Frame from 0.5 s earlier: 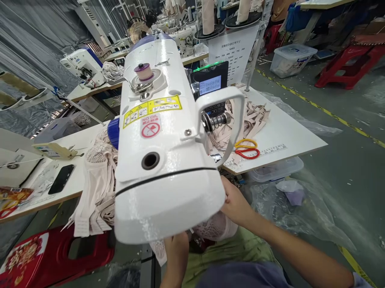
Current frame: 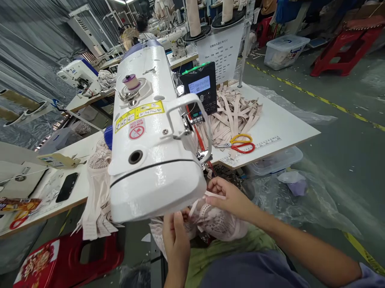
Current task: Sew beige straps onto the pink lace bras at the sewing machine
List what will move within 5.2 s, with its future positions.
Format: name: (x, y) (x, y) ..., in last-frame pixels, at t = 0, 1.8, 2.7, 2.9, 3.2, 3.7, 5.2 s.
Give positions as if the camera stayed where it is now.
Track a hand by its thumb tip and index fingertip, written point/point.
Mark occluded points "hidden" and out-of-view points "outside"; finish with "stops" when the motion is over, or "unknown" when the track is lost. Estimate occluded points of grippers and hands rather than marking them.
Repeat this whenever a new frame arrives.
pink lace bra: (208, 220) (191, 227) (188, 227) (188, 224) (185, 223) (188, 232) (192, 228)
beige strap: (208, 195) (137, 235) (209, 209) (213, 206) (205, 220) (217, 217) (221, 224)
left hand: (178, 212)/(186, 211) (90, 232)/(90, 234) (208, 226)/(207, 223) unknown
right hand: (205, 199)/(207, 191) (242, 200)/(242, 195) (216, 202)/(222, 205) (214, 204)/(220, 206) (210, 221)/(212, 222) (222, 215)/(225, 215) (220, 228)/(217, 234)

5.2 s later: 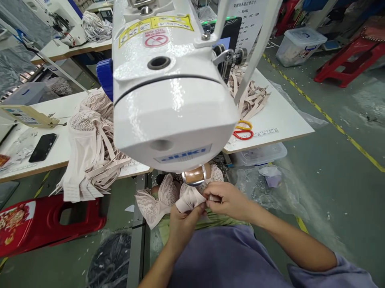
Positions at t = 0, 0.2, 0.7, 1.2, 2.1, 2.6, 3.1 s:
pink lace bra: (183, 198) (183, 197) (185, 195) (189, 196) (186, 196) (171, 187) (170, 187)
beige strap: (212, 197) (213, 197) (215, 194) (218, 194) (216, 184) (199, 174) (208, 176)
left hand: (204, 202)/(205, 201) (205, 199)/(206, 198) (208, 199)/(209, 200) (210, 200)/(207, 205) (161, 216)/(179, 184) (194, 203)/(196, 182) (191, 194)/(197, 177)
right hand: (210, 200)/(207, 205) (208, 199)/(207, 203) (213, 195)/(213, 194) (212, 200)/(211, 201) (212, 197)/(208, 195) (205, 174)/(214, 172) (201, 174)/(195, 172)

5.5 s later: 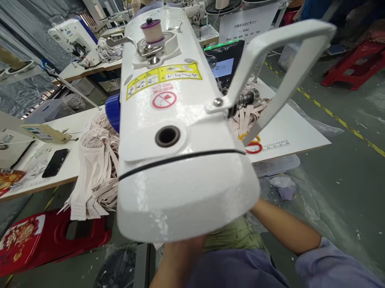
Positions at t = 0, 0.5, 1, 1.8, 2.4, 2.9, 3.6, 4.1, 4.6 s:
pink lace bra: (159, 245) (159, 239) (186, 212) (189, 226) (185, 222) (182, 219) (180, 221) (179, 223) (174, 224)
beige strap: hidden hidden hidden hidden (212, 220) (210, 220) hidden hidden (193, 216)
red and yellow scissors: (251, 145) (251, 145) (251, 145) (251, 145) (251, 145) (251, 145) (248, 146) (260, 242) (220, 245)
left hand: (202, 215)/(199, 192) (204, 216)/(199, 191) (202, 215)/(185, 195) (231, 259)/(231, 231) (210, 221)/(212, 232) (207, 221)/(212, 237) unknown

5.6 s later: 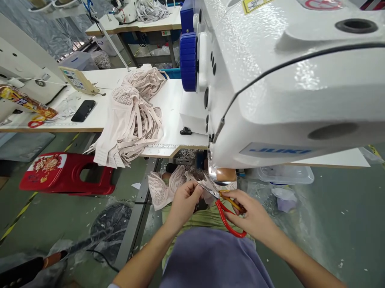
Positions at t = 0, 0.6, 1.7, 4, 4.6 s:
pink lace bra: (180, 184) (189, 186) (207, 190) (197, 188) (203, 184)
beige strap: (196, 182) (200, 182) (246, 181) (234, 189) hidden
red and yellow scissors: (224, 205) (282, 160) (301, 131) stops
left hand: (204, 186)/(201, 196) (206, 183)/(203, 192) (235, 268)/(217, 201) (217, 195)/(218, 173) (220, 193)/(225, 171)
right hand: (228, 209)/(219, 196) (278, 159)/(275, 157) (256, 199)/(242, 200) (234, 150)/(229, 148) (237, 155)/(234, 153)

